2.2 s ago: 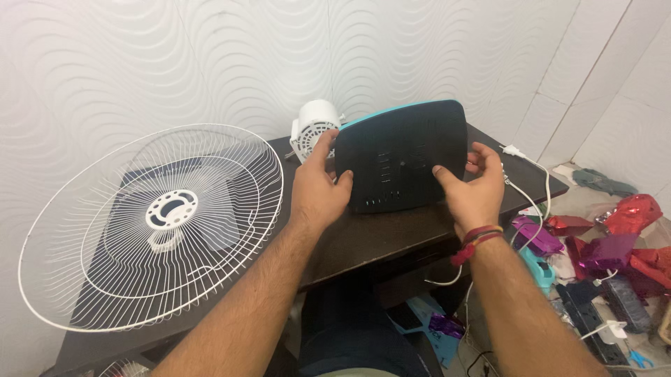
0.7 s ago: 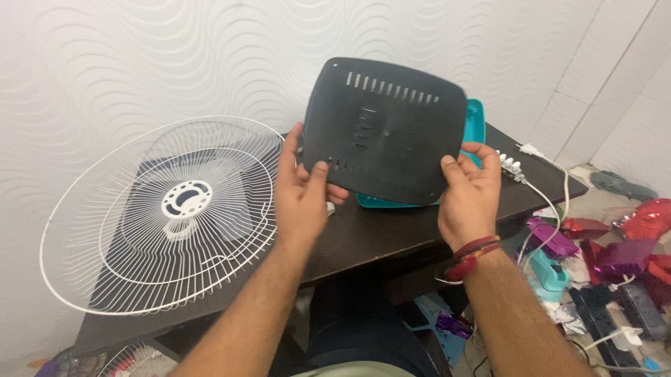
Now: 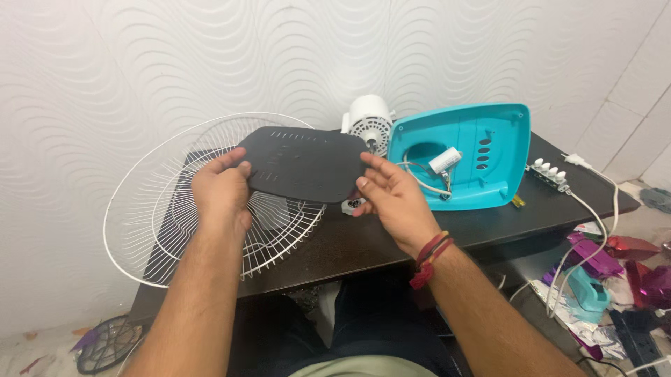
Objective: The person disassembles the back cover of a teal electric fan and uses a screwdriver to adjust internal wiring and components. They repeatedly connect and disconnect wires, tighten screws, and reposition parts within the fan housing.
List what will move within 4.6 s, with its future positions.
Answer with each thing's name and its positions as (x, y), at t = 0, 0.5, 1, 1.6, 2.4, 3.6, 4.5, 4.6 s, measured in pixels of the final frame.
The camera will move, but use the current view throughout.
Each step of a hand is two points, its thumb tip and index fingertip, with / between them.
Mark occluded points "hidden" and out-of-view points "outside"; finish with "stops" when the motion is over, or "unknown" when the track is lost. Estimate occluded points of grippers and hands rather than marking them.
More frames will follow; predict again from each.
black plastic base cover: (302, 163) (257, 171) (260, 175) (254, 179) stops
yellow-handled screwdriver: (517, 200) (517, 200) hidden hidden hidden (512, 169) (457, 187) (465, 190)
left hand: (247, 165)/(245, 151) (220, 176)/(207, 165) (250, 171)/(213, 167) (331, 161)/(321, 139) (394, 212)/(377, 180) (385, 197)/(374, 184) (381, 203)/(394, 163) (382, 199)/(393, 163)
right hand: (361, 182)/(359, 155) (439, 163)/(439, 153) (483, 176)/(491, 165) (497, 176)/(532, 161) (503, 193)/(506, 177) (523, 189)/(519, 181) (458, 194)/(462, 198) (461, 197)/(466, 201)

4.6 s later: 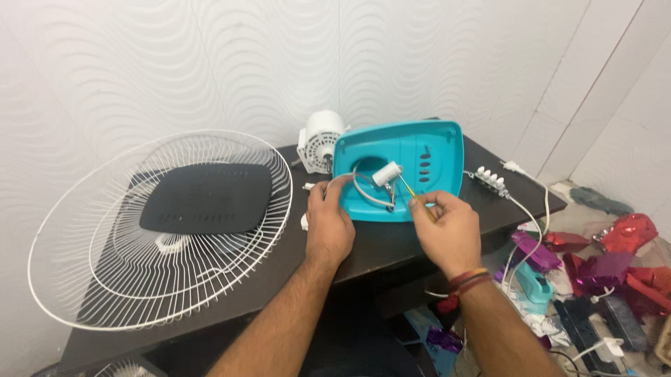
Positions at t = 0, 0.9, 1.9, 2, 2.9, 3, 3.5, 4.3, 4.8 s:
left hand: (340, 209)/(348, 173) (342, 209)/(348, 180) (351, 209)/(337, 190) (353, 209)/(334, 185) (347, 208)/(332, 168) stops
right hand: (413, 203)/(418, 207) (407, 208)/(411, 207) (414, 197)/(408, 209) (419, 198)/(404, 213) (408, 200)/(407, 196) (414, 206)/(409, 194) (412, 186)/(420, 191) (434, 186)/(438, 191) (422, 190)/(427, 196)

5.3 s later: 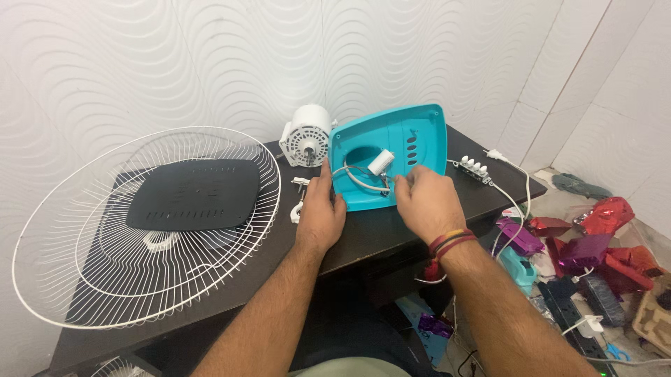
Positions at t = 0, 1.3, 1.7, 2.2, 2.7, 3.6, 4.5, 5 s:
yellow-handled screwdriver: (398, 179) (398, 179) (401, 177) (404, 177) (405, 178) (411, 173) (453, 182) (452, 184)
right hand: (398, 178)/(408, 186) (396, 179)/(406, 181) (404, 170)/(412, 188) (407, 170)/(417, 185) (406, 172)/(420, 183) (406, 171)/(418, 172) (448, 184)/(447, 177) (442, 164)/(446, 163)

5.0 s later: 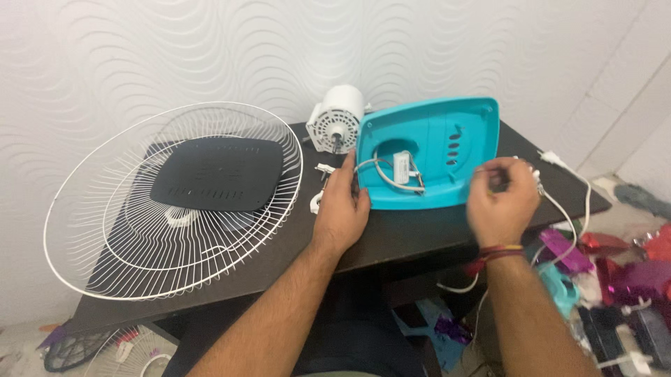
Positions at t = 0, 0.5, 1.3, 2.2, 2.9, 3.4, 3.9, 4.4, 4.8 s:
yellow-handled screwdriver: (492, 194) (492, 198) (492, 198) (492, 198) (492, 198) (494, 181) (495, 167) (450, 187) (443, 199)
white cylindrical capacitor: (401, 168) (401, 168) (405, 175) (402, 176) stops
right hand: (483, 170)/(488, 170) (416, 184)/(420, 178) (415, 178)/(423, 182) (414, 179)/(423, 179) (416, 183)/(422, 176) (494, 186)/(494, 173) (496, 176)/(502, 163) (447, 190)/(454, 184) (436, 198)/(444, 196)

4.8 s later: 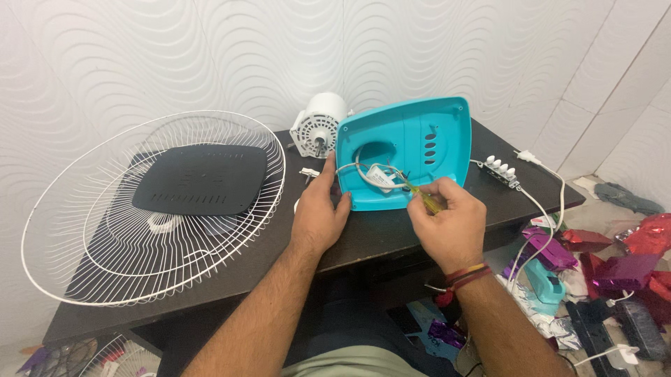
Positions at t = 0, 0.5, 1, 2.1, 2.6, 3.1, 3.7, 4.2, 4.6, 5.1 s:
yellow-handled screwdriver: (420, 195) (420, 195) (423, 194) (417, 185) (427, 184) (426, 188) (483, 165) (433, 192) (431, 192) (423, 195)
white cylindrical capacitor: (380, 179) (380, 179) (380, 179) (380, 179) (380, 179) (380, 179) (380, 179) (391, 185) stops
grey sleeved fan wires: (373, 182) (373, 182) (373, 182) (373, 182) (373, 182) (373, 182) (373, 182) (393, 183) stops
left hand: (349, 194)/(328, 150) (348, 196)/(329, 152) (348, 197)/(330, 153) (348, 197)/(332, 153) (348, 197)/(331, 153) (348, 196)/(331, 153) (347, 199)/(326, 152) (384, 198)/(387, 165) (388, 196)/(392, 169) (388, 193)/(391, 170)
right hand: (415, 195)/(422, 192) (417, 195)/(423, 194) (418, 190)/(423, 193) (409, 183)/(415, 179) (418, 176)/(428, 174) (421, 188)/(434, 173) (495, 170)/(498, 169) (436, 195)/(436, 189) (431, 196)/(431, 190) (420, 200)/(422, 194)

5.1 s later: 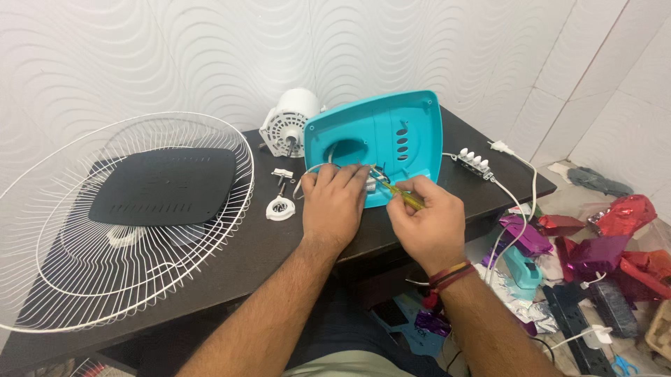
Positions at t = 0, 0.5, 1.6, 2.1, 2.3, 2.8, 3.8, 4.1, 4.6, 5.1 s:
yellow-handled screwdriver: (398, 192) (395, 190) (398, 192) (464, 177) (447, 176) (442, 182) stops
white cylindrical capacitor: (368, 183) (370, 183) (370, 182) (371, 183) (371, 183) (371, 182) hidden hidden hidden (363, 196)
left hand: (364, 190)/(366, 166) (363, 189)/(367, 167) (364, 192)/(367, 167) (364, 190)/(367, 168) (365, 191)/(367, 169) (358, 195)/(366, 168) (363, 198)/(368, 171) (366, 196)/(369, 174) (367, 197)/(370, 174) (372, 209)/(359, 185)
right hand: (396, 197)/(398, 190) (390, 186)/(399, 190) (393, 191)/(397, 185) (458, 178)/(463, 173) (443, 178)/(444, 168) (370, 188)/(386, 174) (374, 182)/(376, 177) (373, 190)/(377, 181) (373, 189)/(372, 184) (376, 185)/(376, 179)

